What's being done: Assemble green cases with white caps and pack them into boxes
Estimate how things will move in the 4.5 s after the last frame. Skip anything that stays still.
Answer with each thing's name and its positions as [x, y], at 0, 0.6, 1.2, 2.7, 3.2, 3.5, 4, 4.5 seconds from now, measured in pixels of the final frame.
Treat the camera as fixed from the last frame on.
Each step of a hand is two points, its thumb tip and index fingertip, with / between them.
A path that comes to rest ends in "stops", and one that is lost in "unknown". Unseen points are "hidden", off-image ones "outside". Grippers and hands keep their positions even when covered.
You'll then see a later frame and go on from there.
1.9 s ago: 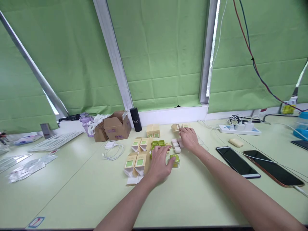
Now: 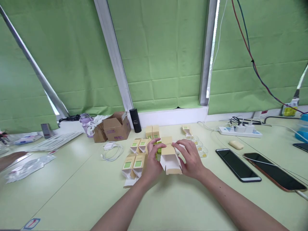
small tan carton with green label: [168, 156] [169, 157] [162, 145] [169, 143] stops
left hand: [169, 157]/[166, 148] [166, 155]/[163, 148] [167, 153]/[161, 142] [162, 147]/[161, 142] [169, 154]/[167, 144] stops
right hand: [179, 155]/[173, 144] [178, 154]/[172, 147] [180, 152]/[179, 141] [177, 151]/[172, 142] stops

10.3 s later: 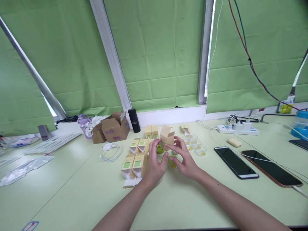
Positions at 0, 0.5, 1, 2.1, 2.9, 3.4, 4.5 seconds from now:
small tan carton with green label: [167, 137] [160, 140] [159, 143] [169, 158] [169, 158] [169, 159] [171, 160]
green case with clear cover: [172, 162] [172, 162] [172, 161] [180, 157] [179, 157] [180, 157] [175, 141]
left hand: [166, 152]/[162, 140] [164, 148]/[159, 143] [161, 149]/[156, 143] [163, 155]/[163, 147] [162, 153]/[164, 145] [161, 157]/[164, 145] [164, 159]/[166, 146]
right hand: [171, 156]/[165, 146] [172, 160]/[166, 146] [174, 165]/[172, 159] [182, 159]/[179, 155] [182, 160]/[180, 155] [182, 161]/[180, 155] [179, 145]/[177, 137]

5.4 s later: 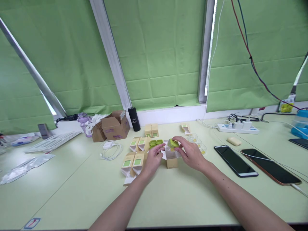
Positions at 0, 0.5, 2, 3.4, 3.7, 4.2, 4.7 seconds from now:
green case with clear cover: [173, 144] [172, 150] [170, 156] stops
left hand: [163, 156]/[167, 144] [162, 155]/[166, 144] [162, 156]/[166, 144] [165, 152]/[167, 145] [168, 152]/[166, 145] [170, 152]/[166, 146] [170, 152]/[165, 145]
right hand: [176, 147]/[173, 141] [175, 152]/[172, 146] [172, 152]/[171, 154] [181, 144]/[176, 142] [180, 148]/[177, 142] [180, 150]/[177, 141] [178, 150]/[176, 142]

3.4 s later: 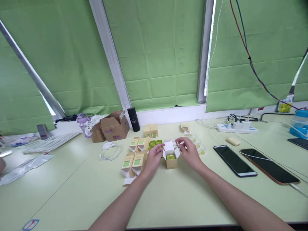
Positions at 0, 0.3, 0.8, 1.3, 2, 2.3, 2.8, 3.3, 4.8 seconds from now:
left hand: [165, 152]/[166, 145] [167, 152]/[166, 145] [170, 152]/[166, 146] [170, 153]/[165, 146] [170, 153]/[164, 146] [169, 153]/[164, 146] [169, 153]/[167, 149] [169, 154]/[168, 153] [169, 154]/[169, 150]
right hand: [181, 145]/[176, 142] [180, 148]/[176, 142] [180, 151]/[176, 142] [178, 150]/[176, 142] [173, 151]/[174, 143] [173, 151]/[174, 144] [173, 152]/[173, 145] [174, 154]/[173, 145] [176, 160]/[173, 159]

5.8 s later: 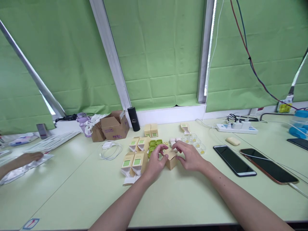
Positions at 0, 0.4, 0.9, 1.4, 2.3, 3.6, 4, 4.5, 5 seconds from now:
small tan carton with green label: [171, 159] [170, 159] [171, 157] [172, 157] [171, 149] [161, 132] stops
left hand: [167, 155]/[168, 149] [164, 155]/[166, 148] [162, 152]/[164, 148] [162, 151]/[164, 149] [169, 150]/[174, 140] [168, 141]/[166, 134] [169, 140]/[167, 132] [169, 137]/[165, 129] [169, 137]/[165, 128]
right hand: [180, 157]/[174, 151] [175, 161]/[170, 150] [182, 155]/[173, 145] [183, 149]/[178, 144] [183, 148]/[178, 141] [179, 151]/[174, 145] [178, 151]/[173, 145] [177, 153]/[172, 146] [176, 154]/[171, 147]

